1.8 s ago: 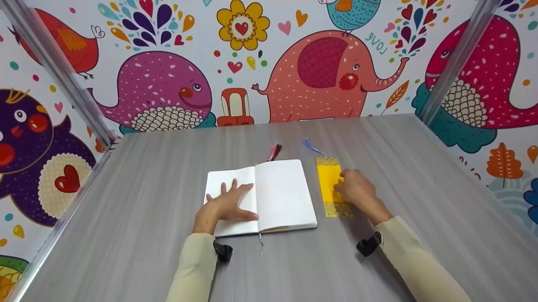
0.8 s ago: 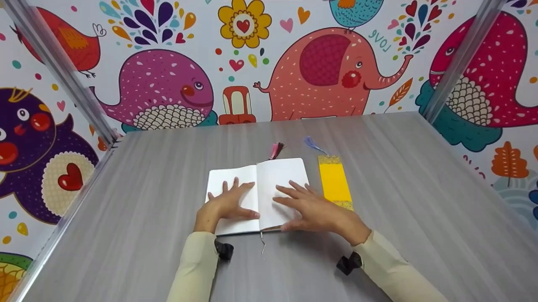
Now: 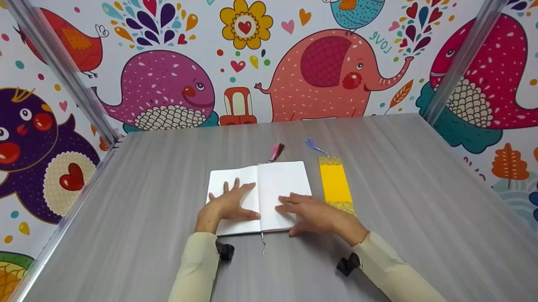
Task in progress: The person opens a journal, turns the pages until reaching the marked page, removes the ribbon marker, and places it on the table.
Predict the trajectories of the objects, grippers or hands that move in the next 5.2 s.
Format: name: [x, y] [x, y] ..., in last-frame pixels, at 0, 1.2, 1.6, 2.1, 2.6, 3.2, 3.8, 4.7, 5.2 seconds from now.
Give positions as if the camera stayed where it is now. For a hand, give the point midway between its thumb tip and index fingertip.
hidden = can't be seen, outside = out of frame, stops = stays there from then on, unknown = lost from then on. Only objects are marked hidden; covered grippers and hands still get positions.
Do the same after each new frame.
right hand: [283, 225] [294, 216] [295, 214] [299, 209] [304, 177] [304, 181] [300, 176] [273, 172] [255, 195]

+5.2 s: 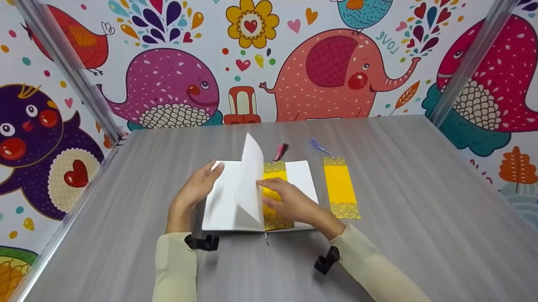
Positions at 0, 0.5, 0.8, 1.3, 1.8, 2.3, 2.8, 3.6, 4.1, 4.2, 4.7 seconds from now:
left hand: [218, 166] [230, 168] [240, 179] unknown
right hand: [259, 195] [260, 212] [263, 214] stops

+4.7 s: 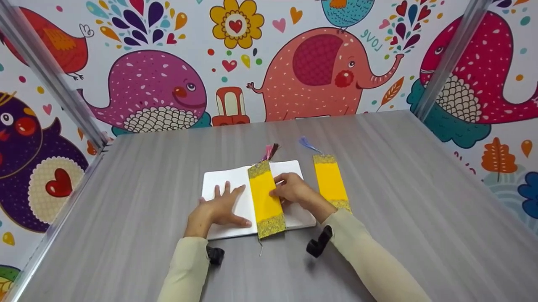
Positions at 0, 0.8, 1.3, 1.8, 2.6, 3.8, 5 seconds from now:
yellow bookmark with purple tassel: [266, 200] [303, 169] [336, 159] [354, 149] [358, 155] [367, 182] [365, 178]
right hand: [271, 193] [307, 160] [338, 151] [356, 144] [363, 152] [369, 178] [337, 176]

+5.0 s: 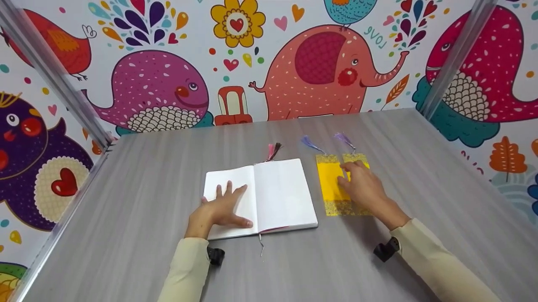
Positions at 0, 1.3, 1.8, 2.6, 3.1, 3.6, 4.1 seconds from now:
right hand: [339, 176] [280, 220] [286, 225] [300, 198] [308, 174] [303, 183] [300, 181]

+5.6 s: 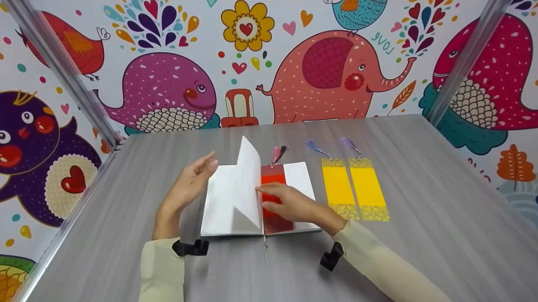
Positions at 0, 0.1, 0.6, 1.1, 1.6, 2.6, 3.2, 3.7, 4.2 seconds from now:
red bookmark with pink tassel: [275, 191] [275, 191] [275, 191] [275, 191] [275, 191] [276, 199] [280, 197] [296, 183] [347, 171]
left hand: [216, 161] [220, 160] [248, 190] [249, 206] unknown
right hand: [258, 201] [257, 205] [257, 213] [258, 214] [259, 213] [279, 197] [284, 193] [302, 176] [354, 163]

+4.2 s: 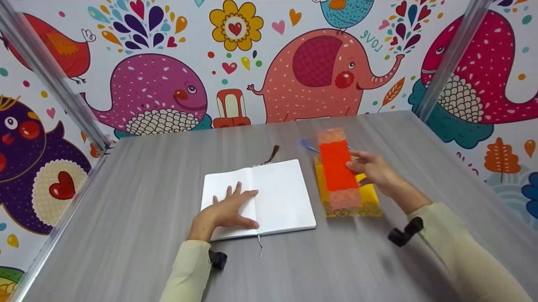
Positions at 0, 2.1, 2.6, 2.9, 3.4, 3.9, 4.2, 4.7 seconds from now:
red bookmark with pink tassel: [339, 169] [388, 181] [386, 184] [381, 183] stops
right hand: [346, 161] [394, 181] [391, 184] [391, 183] [355, 173] [324, 178] [306, 192] [293, 217]

